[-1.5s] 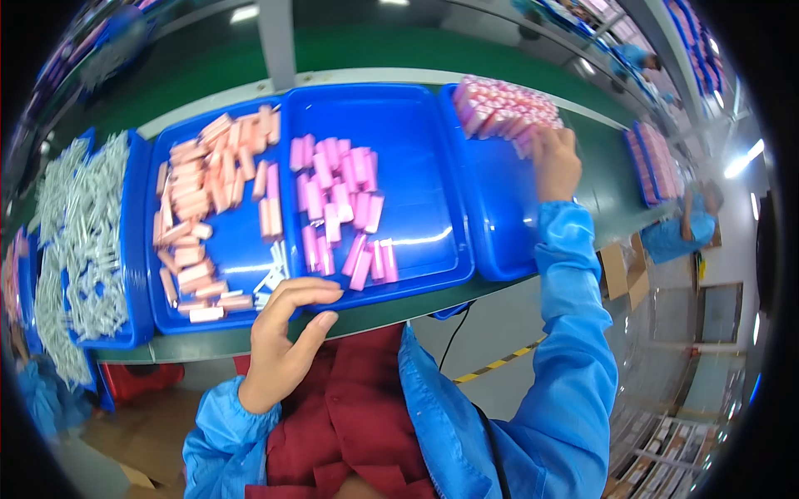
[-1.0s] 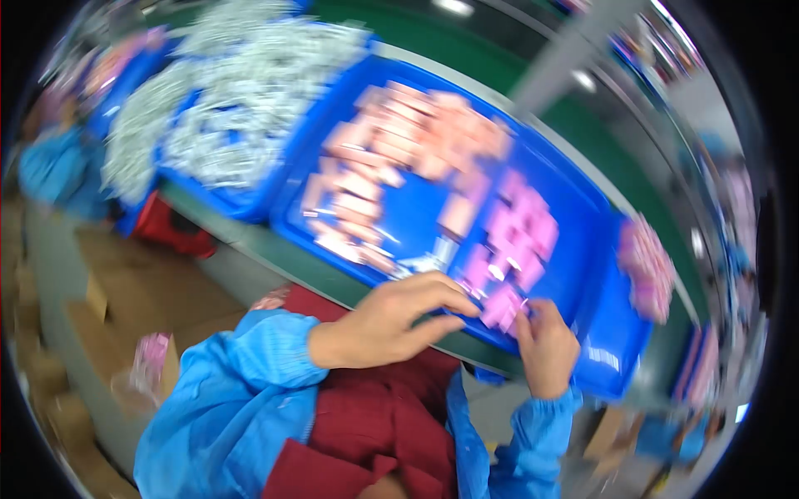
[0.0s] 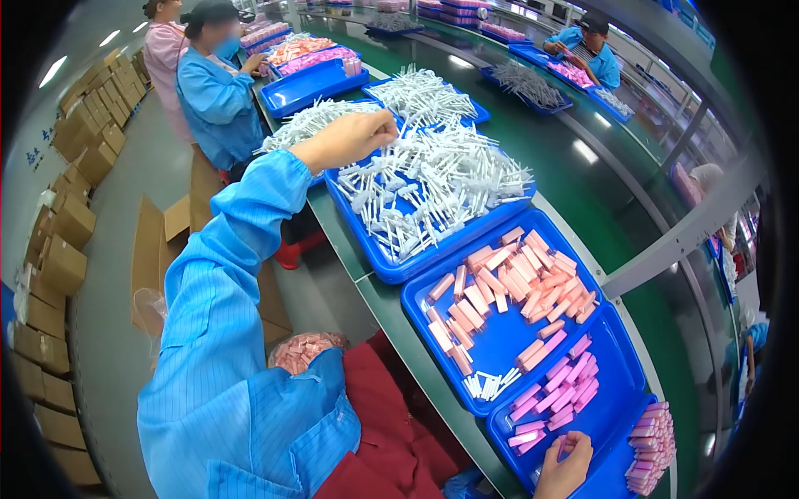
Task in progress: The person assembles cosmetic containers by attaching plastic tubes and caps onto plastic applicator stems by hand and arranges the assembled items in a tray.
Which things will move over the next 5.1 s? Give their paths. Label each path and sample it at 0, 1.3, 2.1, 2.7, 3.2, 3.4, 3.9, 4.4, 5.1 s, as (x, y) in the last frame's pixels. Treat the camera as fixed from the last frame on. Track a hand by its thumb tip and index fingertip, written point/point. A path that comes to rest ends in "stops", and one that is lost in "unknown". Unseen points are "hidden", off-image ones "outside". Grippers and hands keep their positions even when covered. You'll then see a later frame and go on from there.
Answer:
white three-stem applicator: (392, 132) (512, 433) (512, 429) (510, 439) (497, 420) (476, 385) (462, 374) (474, 391) (479, 426)
pink tube: (561, 447) (535, 435) (530, 419) (529, 435) (514, 419) (497, 379) (480, 365) (486, 378) (493, 395)
pink tube: hidden hidden (576, 435) (565, 427) (523, 420) (502, 383) (487, 369) (506, 386) hidden
peach tube: (531, 351) (531, 351) (531, 351) (531, 351) (531, 351) (531, 351) (531, 329) (499, 383) (492, 412)
left hand: (389, 142)/(391, 134) (499, 435)/(513, 421) (495, 435)/(509, 427) (497, 443)/(509, 431) (485, 424)/(498, 408) (463, 395)/(470, 376) (448, 383)/(459, 371) (464, 392)/(476, 381) (494, 410)/(507, 416)
right hand: (561, 440)/(572, 435) (536, 432)/(551, 412) (571, 440)/(581, 429) (573, 433)/(581, 409) (528, 423)/(543, 402) (545, 372)/(542, 358) (538, 322)/(541, 310) (494, 378)/(520, 359) (483, 430)/(532, 390)

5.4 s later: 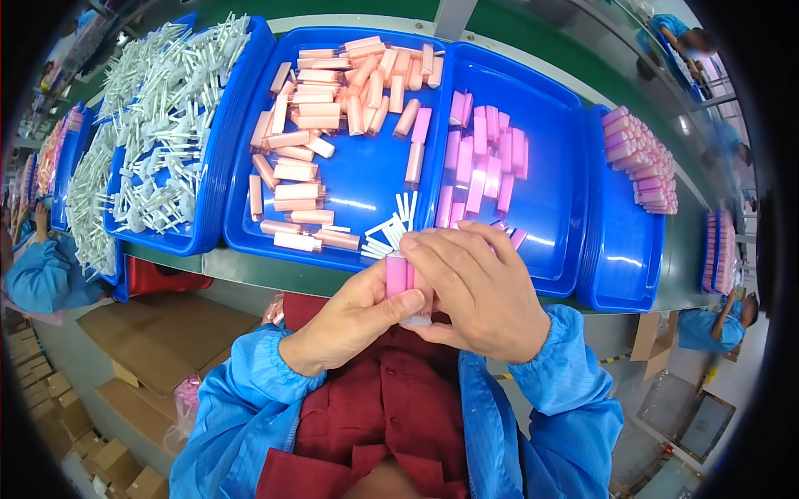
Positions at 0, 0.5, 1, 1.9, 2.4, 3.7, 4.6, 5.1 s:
white three-stem applicator: (416, 321) (466, 299) (519, 273) hidden hidden hidden hidden hidden
pink tube: (397, 276) (409, 290) (534, 264) hidden hidden hidden hidden hidden
white three-stem applicator: hidden hidden hidden hidden hidden (478, 277) (465, 283) (451, 271)
pink tube: hidden hidden hidden (527, 249) (506, 269) (545, 211) (507, 247) (488, 234)
assembled pink three-tube container: hidden hidden hidden hidden (622, 189) (622, 189) (622, 189) (639, 185)
left hand: (416, 289)/(438, 266) (440, 309)/(445, 317) (463, 316)/(484, 256) (428, 302)/(440, 286) (316, 267)/(315, 247) (453, 305)/(485, 296) (439, 285)/(460, 288) (429, 278)/(443, 276)
right hand: (420, 320)/(409, 245) (430, 318)/(418, 258) (544, 271)/(559, 253) (658, 192)/(664, 194) (515, 260)/(502, 246) (552, 207)/(537, 169) (607, 222)/(623, 197) (640, 195)/(648, 192)

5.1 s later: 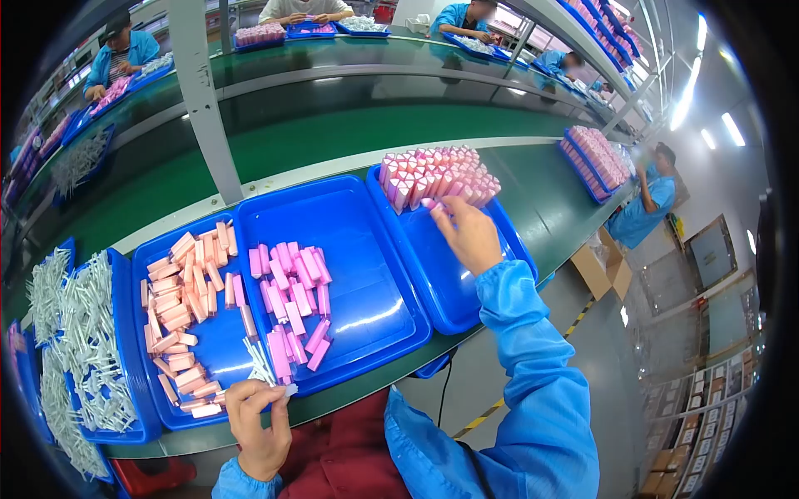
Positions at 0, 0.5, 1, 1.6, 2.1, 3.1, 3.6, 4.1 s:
white three-stem applicator: (287, 387) (293, 388) (291, 393) (288, 388) (287, 391) (291, 404) (292, 401) (294, 398)
pink tube: (278, 356) (287, 358) (283, 364) (279, 358) (274, 365) (276, 392) (280, 388) (284, 388)
pink tube: hidden hidden hidden hidden hidden (291, 338) (294, 342) (295, 356)
left hand: (281, 397)/(276, 394) (286, 397)/(281, 394) (282, 405)/(278, 401) (281, 398)/(275, 393) (278, 400)/(276, 394) (288, 427)/(294, 416) (294, 423)/(299, 411) (295, 421)/(300, 408)
right hand: (437, 213)/(447, 203) (450, 193)/(463, 200) (447, 193)/(462, 192) (449, 191)/(462, 193) (450, 205)/(455, 202) (282, 324)/(284, 308) (281, 335)/(289, 317) (283, 349)/(288, 330)

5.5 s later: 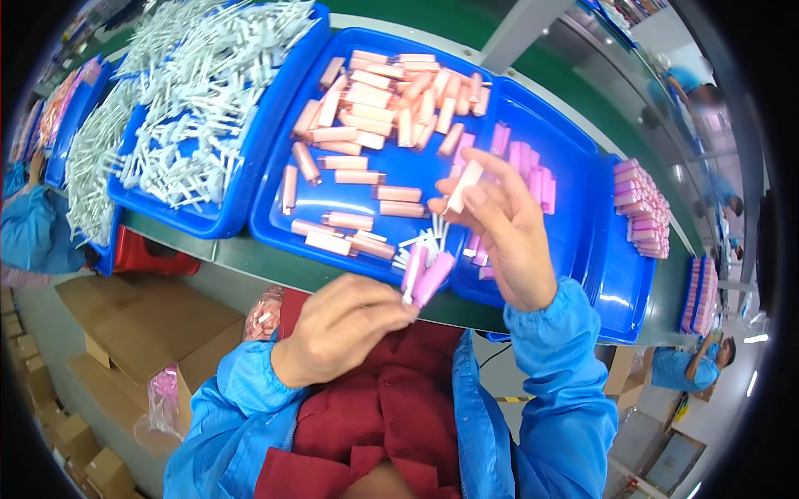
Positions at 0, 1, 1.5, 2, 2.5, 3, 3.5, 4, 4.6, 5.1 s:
white three-stem applicator: (409, 299) (455, 324) (460, 356) (466, 331) (557, 309) (615, 289) hidden hidden hidden hidden
pink tube: (413, 271) hidden hidden (447, 292) (467, 322) (631, 292) hidden hidden hidden hidden
pink tube: (433, 278) (479, 302) (487, 322) (483, 316) (479, 311) hidden hidden hidden hidden hidden
peach tube: (463, 187) (474, 287) (472, 320) (483, 319) (491, 319) hidden hidden hidden hidden hidden
pink tube: hidden hidden hidden hidden (494, 273) (494, 273) (494, 273) (494, 273) (548, 244) (551, 250)
left hand: (400, 321)/(409, 306) (443, 327)/(454, 312) (455, 315)/(493, 331) (470, 311)/(478, 299) (456, 315)/(488, 301) (493, 318)/(522, 285) (480, 308)/(500, 289) (451, 279)/(469, 257) (140, 192)/(134, 178) (141, 174)/(144, 161)
right hand: (472, 189)/(464, 153) (494, 271)/(473, 249) (494, 292)/(466, 279) (457, 325)/(468, 266) (483, 337)/(498, 292) (635, 297)/(651, 285) (655, 259)/(666, 262) (567, 275)/(575, 265) (545, 256)/(550, 233) (542, 259)/(554, 223)

